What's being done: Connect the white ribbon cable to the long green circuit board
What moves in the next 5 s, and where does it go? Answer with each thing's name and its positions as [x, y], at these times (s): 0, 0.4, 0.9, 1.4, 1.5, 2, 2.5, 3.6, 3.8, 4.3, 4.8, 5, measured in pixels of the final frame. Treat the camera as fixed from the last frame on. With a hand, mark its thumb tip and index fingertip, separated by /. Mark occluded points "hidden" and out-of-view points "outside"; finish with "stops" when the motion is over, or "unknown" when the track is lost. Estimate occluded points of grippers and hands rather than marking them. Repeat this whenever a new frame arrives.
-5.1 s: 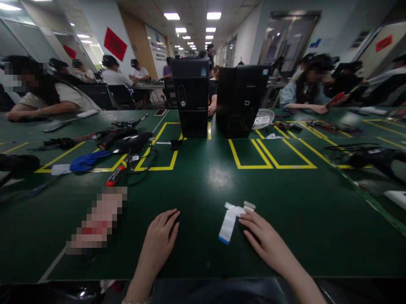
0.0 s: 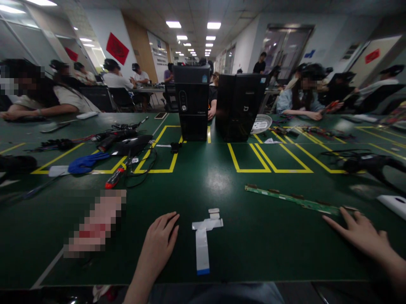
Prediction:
white ribbon cable: [202, 236] [202, 236] [202, 236] [202, 236] [202, 236] [202, 236] [204, 237] [205, 229] stops
long green circuit board: [298, 201] [242, 190] [198, 197] stops
left hand: [176, 226]/[179, 215] [176, 226]/[179, 216] [176, 226]/[179, 216] [176, 226]/[180, 216] [176, 226]/[180, 215] [176, 226]/[180, 216] [200, 231]/[205, 217] [227, 230]/[223, 213] [226, 229]/[223, 213] [225, 230]/[222, 212] stops
right hand: [326, 214]/[337, 207] [261, 205]/[271, 191] [222, 212]/[231, 196] [229, 218]/[232, 200] [232, 219]/[234, 200] [235, 212]/[229, 200] [230, 218]/[222, 204] stops

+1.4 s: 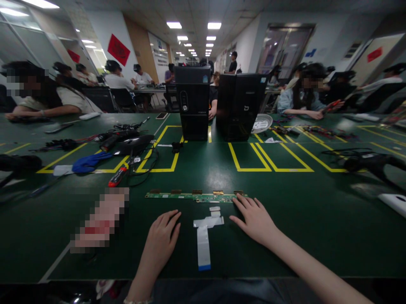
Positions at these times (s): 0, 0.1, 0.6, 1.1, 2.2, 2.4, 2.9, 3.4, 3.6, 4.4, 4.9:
white ribbon cable: [203, 235] [203, 235] [203, 235] [205, 235] [206, 227] stops
left hand: [178, 224]/[181, 214] [178, 224]/[182, 213] [178, 224]/[182, 214] [201, 229]/[206, 215] [228, 228]/[224, 211] [227, 227]/[224, 211] [226, 228]/[223, 210] [221, 225]/[224, 210] [223, 226]/[224, 210] [189, 215]/[191, 199] [166, 227]/[167, 216]
right hand: [230, 216]/[233, 199] [233, 217]/[235, 198] [236, 210]/[230, 198] [231, 216]/[223, 203] [230, 216]/[223, 201] [230, 217]/[223, 201] [230, 218]/[223, 201] [230, 218]/[223, 201] [230, 219]/[223, 202] [232, 215]/[223, 200] [225, 226]/[213, 210]

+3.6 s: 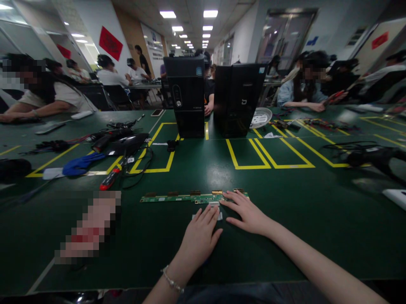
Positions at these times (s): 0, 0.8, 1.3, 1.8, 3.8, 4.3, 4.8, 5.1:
white ribbon cable: [202, 229] [201, 230] [201, 230] [202, 230] [332, 192] [334, 203] [324, 210] [317, 215]
long green circuit board: [193, 198] [194, 199] [194, 199] [194, 199] [358, 195] [368, 206] stops
left hand: [220, 228]/[221, 211] [184, 218]/[186, 201] [161, 231]/[162, 219] stops
right hand: [228, 220]/[220, 202] [229, 216]/[221, 200] [222, 228]/[210, 212] [223, 229]/[210, 211] [346, 209]/[353, 203] [349, 206]/[357, 210] unknown

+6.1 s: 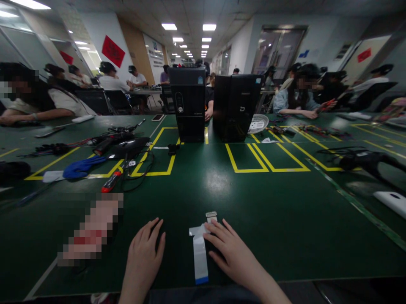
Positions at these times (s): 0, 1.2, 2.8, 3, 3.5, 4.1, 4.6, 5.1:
long green circuit board: [353, 202] [355, 201] [292, 199] [257, 193] [211, 201] [195, 203] stops
right hand: [213, 253]/[202, 237] [334, 192]/[346, 191] [308, 206]/[312, 199] [274, 199]/[276, 189] [226, 209]/[233, 194] [217, 212]/[219, 195] [229, 202]/[220, 194] [232, 206]/[224, 200]

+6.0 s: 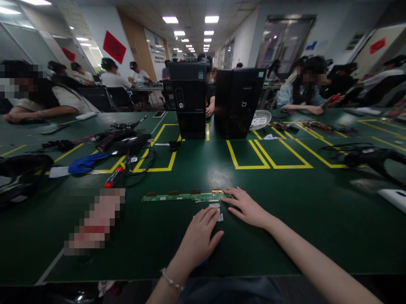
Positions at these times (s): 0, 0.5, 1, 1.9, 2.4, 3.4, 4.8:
left hand: [221, 231]/[222, 211] [222, 234]/[221, 213] [224, 235]/[222, 212] [223, 231]/[221, 213] [222, 230]/[220, 212] [219, 231]/[222, 212] [171, 234]/[173, 220]
right hand: [230, 209]/[222, 200] [230, 216]/[221, 202] [231, 216]/[222, 204] [230, 216]/[221, 202] [230, 216]/[221, 202] [231, 216]/[221, 202] [222, 225]/[212, 209]

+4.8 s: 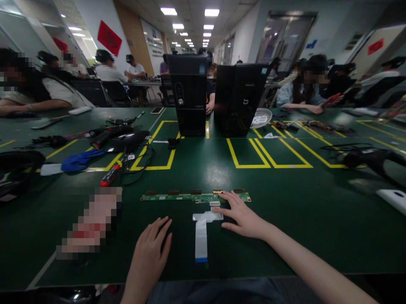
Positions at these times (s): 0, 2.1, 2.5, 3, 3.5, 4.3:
white ribbon cable: [202, 229] [330, 188] [331, 188] hidden hidden [236, 228]
long green circuit board: [195, 197] [342, 187] [345, 191] stops
right hand: [223, 226]/[212, 209] [340, 202]/[354, 203] [340, 202]/[353, 202] unknown

